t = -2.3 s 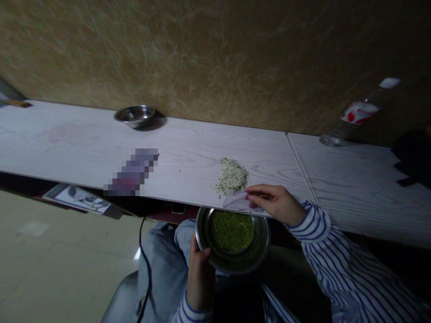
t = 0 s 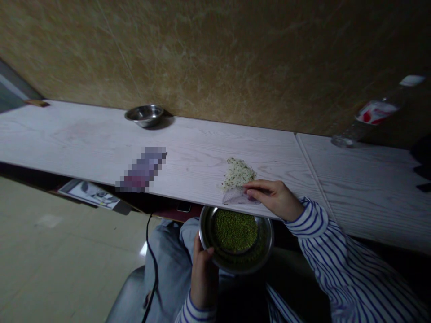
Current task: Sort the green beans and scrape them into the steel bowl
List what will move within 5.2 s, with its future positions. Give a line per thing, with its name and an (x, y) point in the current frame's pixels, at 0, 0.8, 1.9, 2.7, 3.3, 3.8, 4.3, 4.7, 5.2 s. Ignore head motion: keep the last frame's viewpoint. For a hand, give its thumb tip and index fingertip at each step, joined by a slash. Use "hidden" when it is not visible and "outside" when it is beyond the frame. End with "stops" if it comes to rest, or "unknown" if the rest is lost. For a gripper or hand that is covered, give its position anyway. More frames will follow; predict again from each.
steel bowl of green beans: (236, 238) (238, 237) (234, 240) (238, 238) (239, 236) (240, 238) (241, 240) (250, 241) (253, 242)
clear plastic scraper: (239, 196) (259, 192) (216, 189) (237, 172) (244, 164) (274, 177) (272, 175) (273, 184) (275, 189)
left hand: (211, 244)/(206, 223) (213, 244)/(209, 223) (213, 244)/(208, 222) (215, 243)/(210, 223) (215, 242)/(210, 223) (216, 242)/(212, 224) (218, 242)/(213, 222) (226, 243)/(220, 221) (228, 243)/(222, 220)
right hand: (246, 192)/(240, 187) (266, 187)/(261, 183) (224, 189)/(217, 180) (245, 174)/(237, 167) (254, 163)/(249, 157) (281, 171)/(275, 170) (279, 170)/(273, 169) (282, 177)/(274, 177) (287, 184)/(277, 181)

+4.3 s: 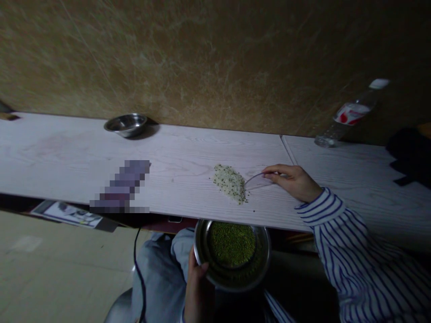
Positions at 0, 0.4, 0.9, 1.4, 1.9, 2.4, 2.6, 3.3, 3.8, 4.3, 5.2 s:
steel bowl of green beans: (232, 252) (240, 253) (244, 254) (249, 256) (249, 254) (248, 253) (248, 253) (247, 253) (246, 252) stops
clear plastic scraper: (259, 181) (261, 190) (263, 196) (272, 200) (268, 197) (265, 198) (263, 196) (259, 197) stops
left hand: (207, 258)/(202, 235) (215, 259)/(210, 234) (217, 258)/(212, 232) (222, 262)/(216, 234) (223, 258)/(219, 235) (223, 255)/(217, 232) (223, 255)/(217, 230) (221, 258)/(216, 233) stops
right hand: (266, 175)/(260, 175) (269, 183)/(262, 183) (274, 190)/(265, 187) (283, 196)/(274, 192) (279, 194)/(271, 190) (276, 195)/(268, 191) (275, 193)/(267, 188) (269, 193)/(261, 190) stops

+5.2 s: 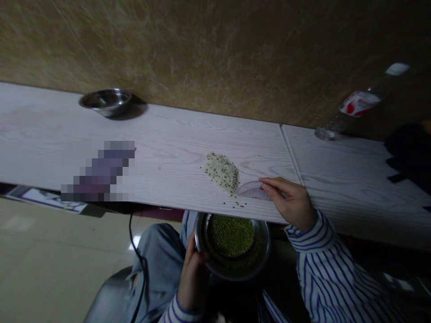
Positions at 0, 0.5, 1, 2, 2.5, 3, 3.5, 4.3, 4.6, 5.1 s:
clear plastic scraper: (253, 190) (251, 193) (250, 189) (248, 191) (246, 192) (242, 192) (245, 192) (240, 194) (238, 193) (252, 185)
right hand: (264, 186)/(256, 182) (263, 187)/(254, 184) (260, 185)/(252, 181) (257, 186)/(249, 183) (255, 187)/(247, 184) (252, 187)/(244, 184) (254, 186)/(246, 183) (250, 188)/(242, 184) (247, 187)/(238, 183) (259, 182)/(253, 176)

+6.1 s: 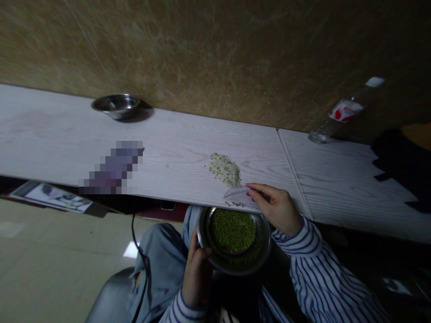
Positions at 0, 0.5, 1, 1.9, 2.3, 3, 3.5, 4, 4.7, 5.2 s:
steel bowl of green beans: (234, 237) (229, 237) (219, 245) (218, 230) (217, 226) (214, 225) (214, 226) (211, 227) (206, 227) (209, 229)
clear plastic scraper: (240, 196) (235, 201) (270, 207) (235, 180) (224, 168) (232, 153) (223, 156) (205, 144) (193, 164) (207, 165)
pile of rice and green beans: (225, 170) (225, 170) (225, 170) (223, 167) (218, 165) (221, 165) (219, 164) (220, 166) (215, 170) (217, 166)
left hand: (209, 245)/(206, 222) (203, 245)/(201, 225) (191, 252)/(193, 229) (194, 229)/(195, 211) (193, 223)/(191, 206) (191, 224)/(191, 205) (190, 224)/(190, 206) (185, 228)/(184, 207) (180, 228)/(182, 206) (183, 230)/(185, 210)
right hand: (249, 191)/(243, 185) (244, 197)/(238, 192) (278, 207)/(278, 199) (241, 175)/(235, 173) (229, 163)/(221, 161) (238, 150)/(234, 144) (231, 156)/(225, 152) (212, 141)/(206, 138) (201, 157)/(192, 157) (215, 157)/(206, 157)

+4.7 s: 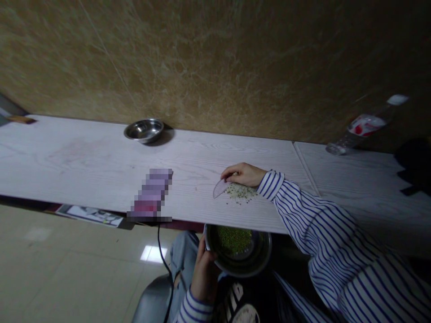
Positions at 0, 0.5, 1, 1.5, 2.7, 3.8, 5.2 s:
steel bowl of green beans: (238, 248) (240, 249) (242, 250) (244, 251) stops
clear plastic scraper: (221, 188) (235, 189) (241, 196) (258, 196) (262, 197) (264, 202) (265, 216)
left hand: (216, 250)/(212, 226) (218, 251)/(214, 229) (221, 253)/(215, 229) (222, 252)/(218, 229) stops
right hand: (227, 180)/(220, 181) (242, 182)/(233, 182) (250, 193)/(240, 192) (269, 196)/(260, 193) (274, 199)/(267, 197) (277, 204)/(268, 199) (281, 218)/(273, 214)

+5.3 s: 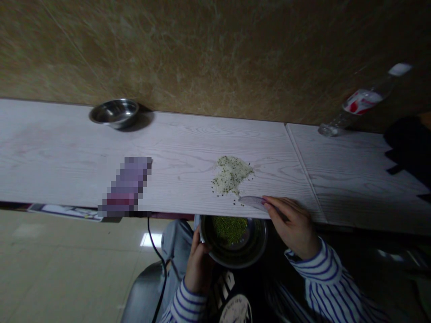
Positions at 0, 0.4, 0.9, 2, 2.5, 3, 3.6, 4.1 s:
clear plastic scraper: (253, 203) (251, 196) (249, 197) (251, 194) (251, 198) (251, 196) (247, 200) (250, 195)
right hand: (268, 204)/(260, 200) (264, 199)/(258, 194) (263, 200)/(256, 194) (266, 195)/(258, 191) (266, 199)/(258, 194) (265, 197)/(258, 193) (263, 200)/(254, 197) (263, 196)/(256, 191)

